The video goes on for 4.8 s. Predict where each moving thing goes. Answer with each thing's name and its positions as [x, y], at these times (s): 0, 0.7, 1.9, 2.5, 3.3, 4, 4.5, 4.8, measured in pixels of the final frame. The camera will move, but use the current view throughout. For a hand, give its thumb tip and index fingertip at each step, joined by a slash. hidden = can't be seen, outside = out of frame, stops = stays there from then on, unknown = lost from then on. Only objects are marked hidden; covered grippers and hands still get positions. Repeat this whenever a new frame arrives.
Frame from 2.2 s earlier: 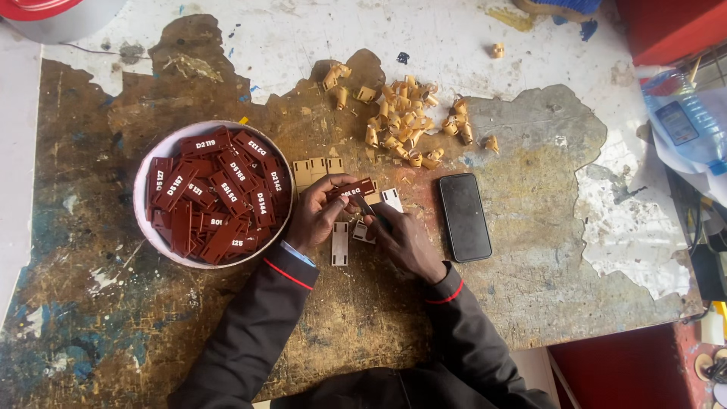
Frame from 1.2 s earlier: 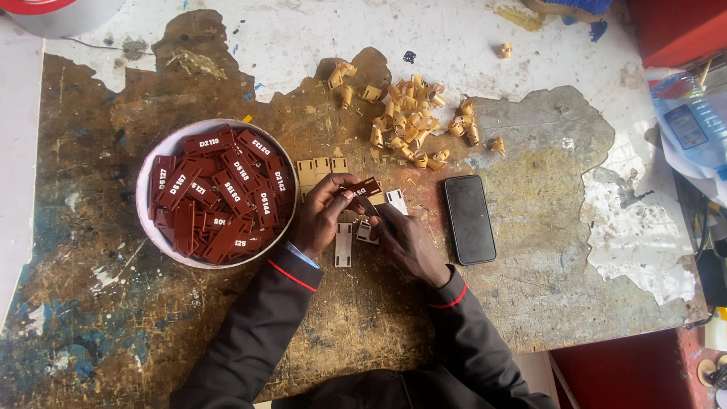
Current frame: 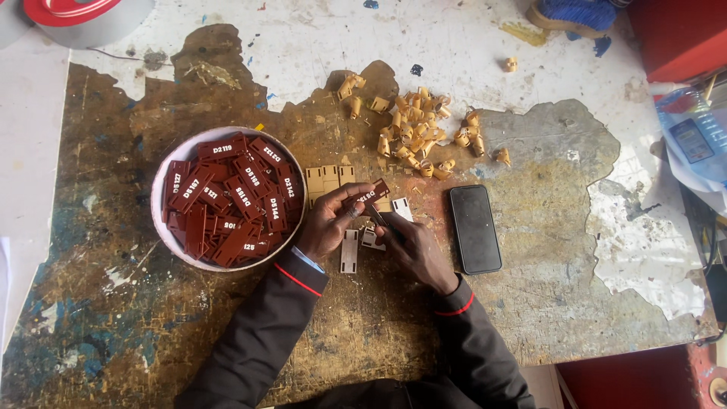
dark red numbered tag: [367, 195] [356, 181] [395, 207] [384, 210] [387, 207] [387, 206] [386, 207] [377, 209]
teal and red utility knife: [389, 227] [398, 222] [430, 225] [414, 229] [418, 226] [418, 226] [415, 228] [408, 227]
left hand: [361, 201]/[370, 183] [362, 209]/[358, 168] [387, 230]/[374, 187] [375, 215]/[375, 189] [357, 208]/[366, 191] [366, 209]/[364, 182] stops
right hand: [379, 229]/[375, 230] [385, 223]/[382, 226] [413, 207]/[424, 197] [392, 219]/[403, 210] [399, 213]/[406, 207] [399, 212]/[407, 206] [396, 213]/[406, 206] [386, 219]/[393, 209]

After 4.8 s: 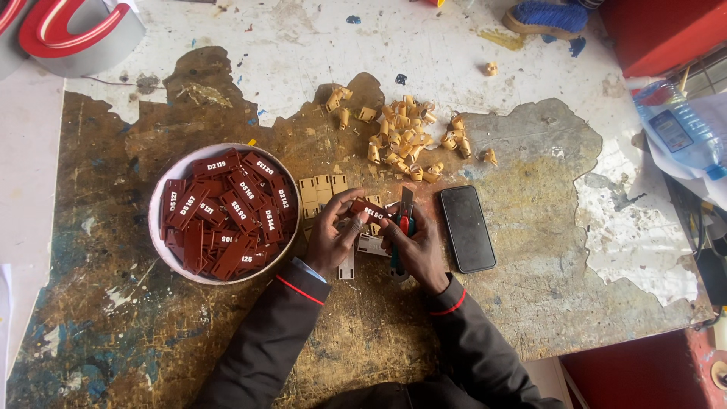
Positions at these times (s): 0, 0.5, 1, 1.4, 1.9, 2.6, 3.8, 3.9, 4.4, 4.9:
dark red numbered tag: [373, 212] [362, 202] [366, 200] [362, 192] [349, 197] [353, 196] [358, 191] [358, 191] [356, 191] [353, 197]
teal and red utility knife: [403, 228] [436, 234] [402, 208] [397, 216] [381, 231] [381, 232] [381, 231] [381, 231] [379, 232] [378, 236]
left hand: [365, 213]/[362, 188] [360, 211]/[344, 197] [362, 207]/[358, 188] [358, 201]/[360, 182] [348, 207]/[344, 188] [345, 206]/[341, 190] [351, 203]/[342, 191] [350, 204]/[341, 193] [350, 203]/[339, 196] [347, 206]/[334, 205]
right hand: [382, 221]/[388, 212] [429, 219]/[438, 205] [388, 216]/[401, 185] [382, 222]/[391, 186] [375, 241]/[374, 210] [372, 241]/[373, 208] [373, 241]/[371, 207] [373, 241]/[372, 207] [372, 243]/[371, 208] [371, 247]/[369, 213]

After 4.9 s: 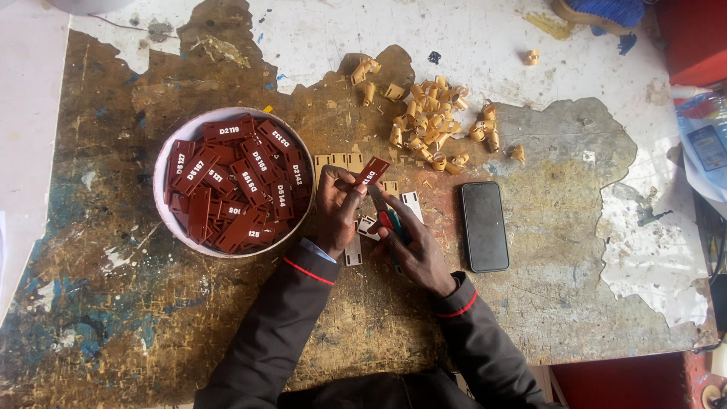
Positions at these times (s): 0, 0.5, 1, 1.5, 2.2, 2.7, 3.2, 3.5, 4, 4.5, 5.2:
dark red numbered tag: [369, 176] [370, 178] [371, 178] [372, 171] [363, 163] [357, 162] [364, 168] [367, 173] [373, 179] stops
teal and red utility knife: [391, 220] [392, 222] [393, 223] [394, 222] [395, 220] [400, 214] [406, 211] [394, 216] [394, 218] [394, 219] [393, 224]
left hand: [361, 185]/[348, 182] [359, 186]/[346, 183] [370, 185]/[355, 181] [367, 185]/[361, 165] [366, 185]/[355, 151] [371, 187]/[352, 151] [370, 189]/[363, 157] [368, 194]/[365, 155] [366, 199]/[374, 161] [368, 193]/[378, 165] [372, 197]/[377, 162]
right hand: [383, 231]/[384, 196] [381, 232]/[382, 194] [382, 230]/[382, 193] [383, 233]/[385, 195] [384, 230]/[387, 191] [391, 225]/[399, 186] [397, 220]/[405, 188] [382, 228]/[385, 196] [383, 229]/[383, 199] stops

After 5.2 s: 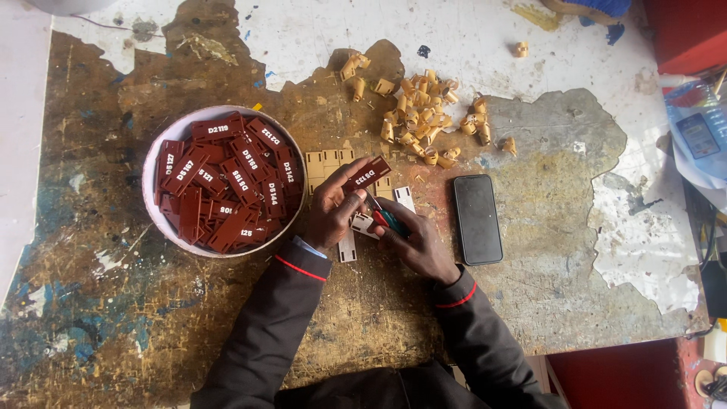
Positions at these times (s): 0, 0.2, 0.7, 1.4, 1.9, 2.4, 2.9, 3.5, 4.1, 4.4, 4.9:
dark red numbered tag: [366, 176] [364, 173] [346, 162] [368, 173] [368, 174] [369, 177] [365, 176] [363, 175] [359, 170] [363, 173] [369, 177]
left hand: [365, 192]/[368, 156] [362, 194]/[364, 154] [354, 181]/[343, 144] [363, 189]/[369, 155] [360, 188]/[368, 156] [361, 189]/[370, 159] [364, 190]/[368, 152] [350, 174]/[364, 160] [362, 182]/[360, 154] [365, 184]/[366, 152] [364, 187]/[370, 158]
right hand: [377, 228]/[372, 196] [378, 229]/[373, 197] [384, 229]/[378, 200] [381, 224]/[379, 192] [383, 224]/[380, 195] [381, 225]/[378, 194] [376, 230]/[372, 198] [385, 222]/[388, 193] [382, 231]/[376, 205] [385, 221]/[386, 194] [377, 224]/[379, 196]

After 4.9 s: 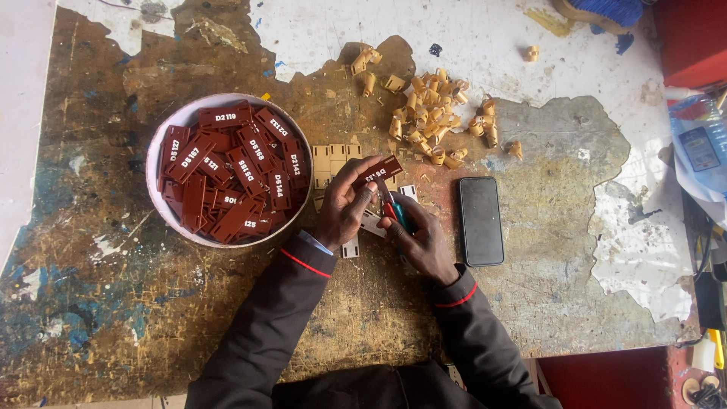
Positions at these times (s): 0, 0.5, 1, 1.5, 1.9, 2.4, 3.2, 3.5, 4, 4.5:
dark red numbered tag: [378, 173] [378, 176] [375, 172] [365, 162] [381, 179] [398, 203] [400, 205] [398, 204] [404, 200] [398, 198]
teal and red utility knife: [393, 211] [392, 215] [396, 216] [405, 231] [428, 210] [432, 208] [438, 205] [438, 206] [443, 205] [437, 202]
left hand: [373, 183]/[381, 154] [373, 184]/[383, 158] [374, 186]/[379, 152] [366, 180]/[366, 145] [386, 193]/[388, 155] [394, 202]/[411, 189] [408, 215]/[414, 185] [405, 212]/[403, 183] [398, 203]/[393, 183] [378, 183]/[385, 181]
right hand: [383, 221]/[386, 193] [382, 221]/[382, 195] [386, 223]/[384, 196] [397, 242]/[385, 219] [413, 208]/[415, 184] [413, 207]/[424, 185] [421, 201]/[438, 180] [421, 201]/[436, 181] [423, 200]/[439, 182] [422, 195]/[436, 178]

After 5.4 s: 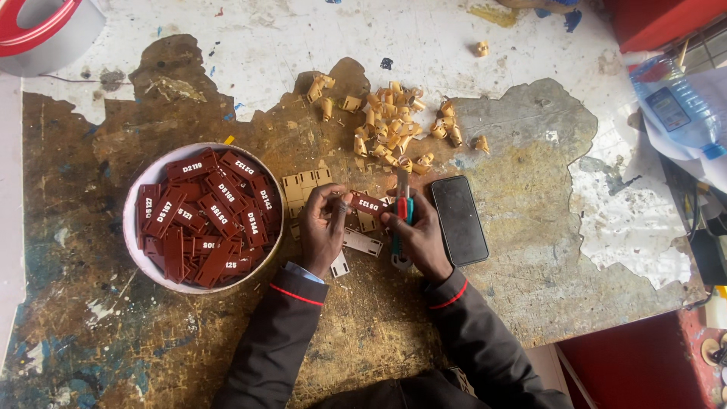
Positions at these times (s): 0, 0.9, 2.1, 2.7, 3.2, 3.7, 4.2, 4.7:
dark red numbered tag: [368, 204] [370, 200] [380, 195] [380, 196] [378, 195] [347, 208] [352, 218] [359, 218]
teal and red utility knife: [402, 214] [401, 216] [409, 215] [411, 212] [412, 219] [383, 231] stops
left hand: [348, 198]/[345, 188] [335, 198]/[331, 184] [357, 213]/[308, 161] [330, 204]/[327, 175] [358, 210]/[364, 192] [338, 203]/[357, 184] [356, 205]/[365, 207] [360, 209]/[368, 213]
right hand: [379, 217]/[388, 194] [378, 218]/[386, 198] [393, 213]/[402, 195] [393, 211]/[404, 193] [389, 211]/[405, 204] [365, 236]/[367, 216] [372, 225]/[363, 213] [369, 227]/[363, 219]

